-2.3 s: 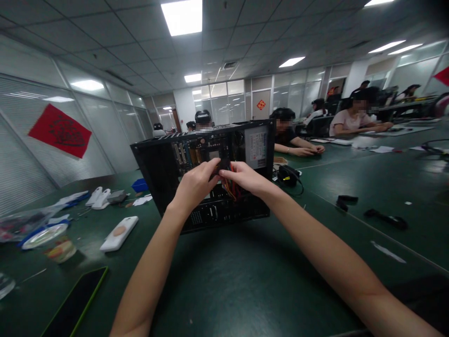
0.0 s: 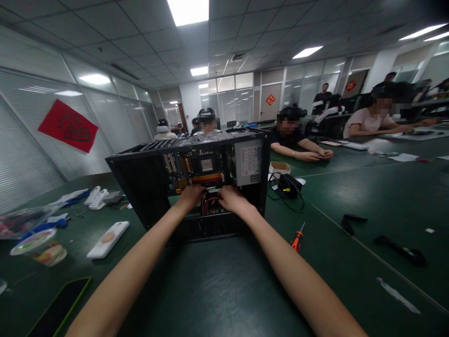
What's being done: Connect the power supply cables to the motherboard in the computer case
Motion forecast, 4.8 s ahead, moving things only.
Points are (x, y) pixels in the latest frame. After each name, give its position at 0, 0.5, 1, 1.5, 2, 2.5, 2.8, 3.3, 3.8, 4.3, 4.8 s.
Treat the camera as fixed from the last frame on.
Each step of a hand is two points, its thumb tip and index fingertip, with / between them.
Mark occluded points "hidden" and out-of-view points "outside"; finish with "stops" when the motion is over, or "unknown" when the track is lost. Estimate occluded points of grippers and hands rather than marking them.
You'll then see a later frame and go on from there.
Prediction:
left hand: (205, 193)/(207, 192) (203, 193)/(207, 192) (207, 195)/(204, 191) (208, 196)/(205, 197) (210, 202)/(204, 208) (210, 203)/(205, 207) (210, 203)/(205, 208) (211, 203)/(205, 208) (205, 190)/(207, 190) stops
right hand: (219, 200)/(219, 198) (215, 202)/(217, 202) (214, 203)/(217, 202) (216, 197)/(217, 194) (214, 190)/(214, 188) (215, 192)/(215, 189) (214, 192)/(214, 190) (213, 192)/(214, 187) (214, 189)/(215, 188) (221, 190)/(218, 189) (220, 190)/(218, 190)

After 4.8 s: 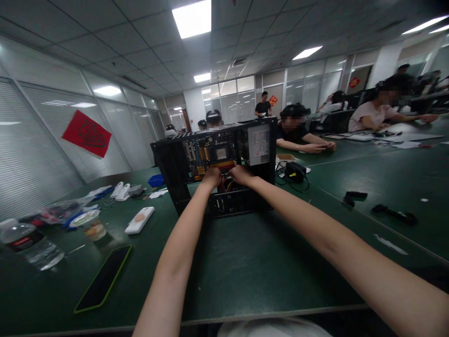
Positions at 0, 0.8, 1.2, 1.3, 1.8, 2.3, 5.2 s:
black open computer case: (217, 168) (217, 168) (217, 168) (217, 168) (217, 168) (217, 174) (198, 194)
left hand: (221, 177)/(221, 179) (220, 178)/(222, 180) (221, 178)/(222, 180) (221, 178)/(222, 180) (217, 192)/(215, 199) (216, 195)/(216, 198) unknown
right hand: (233, 176)/(231, 177) (233, 177)/(230, 178) (233, 176)/(231, 177) (233, 177)/(231, 178) (244, 188)/(252, 188) (254, 190)/(260, 191) (173, 249)/(179, 239)

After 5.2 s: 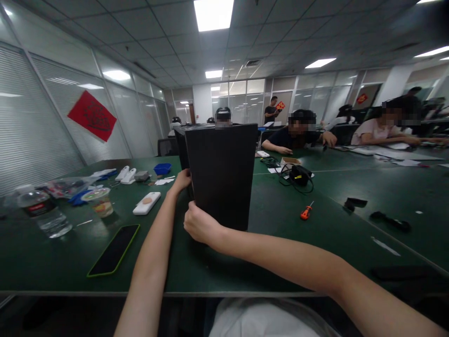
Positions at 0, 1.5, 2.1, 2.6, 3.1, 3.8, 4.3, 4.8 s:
black open computer case: (216, 178) (228, 159) (227, 162) (230, 165) stops
multicolored power cable bundle with black connector: (239, 176) (239, 176) (239, 176) (239, 176) (236, 178) (246, 166) (261, 172) (256, 174)
right hand: (185, 228)/(188, 221) (252, 190)/(261, 185) (245, 187)/(256, 187) (247, 190)/(258, 191) (224, 185)/(226, 183) (251, 178)/(256, 182) (256, 162)/(257, 170) (251, 167)/(254, 174)

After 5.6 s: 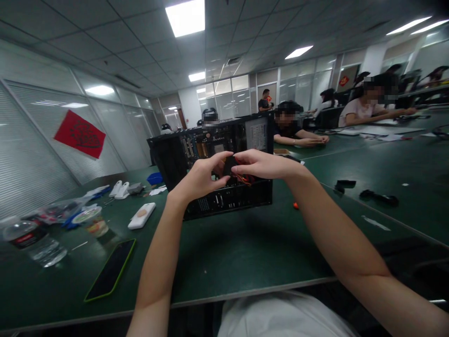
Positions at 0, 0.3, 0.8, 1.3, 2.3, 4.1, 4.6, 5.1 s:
left hand: (228, 178)/(234, 154) (228, 181)/(234, 159) (230, 183)/(237, 162) (230, 182)/(235, 162) (229, 182)/(228, 164) (229, 183)/(228, 168) (235, 177)/(232, 162) (232, 178)/(227, 161)
right hand: (231, 172)/(234, 175) (230, 179)/(230, 178) (233, 179)/(238, 182) (231, 182)/(232, 181) (230, 183)/(229, 182) unknown

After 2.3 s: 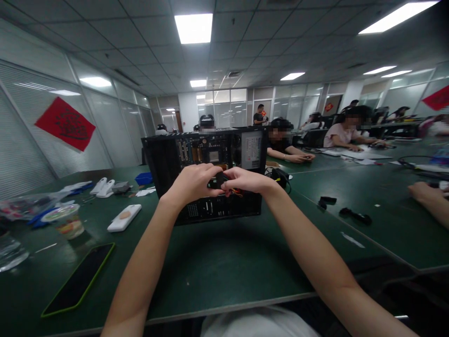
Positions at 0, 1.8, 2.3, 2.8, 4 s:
multicolored power cable bundle with black connector: (225, 184) (227, 186) (233, 178) (231, 178) (229, 172)
left hand: (222, 190)/(222, 172) (221, 191)/(221, 176) (228, 185)/(226, 170) (225, 186)/(222, 169) (222, 168)/(227, 154)

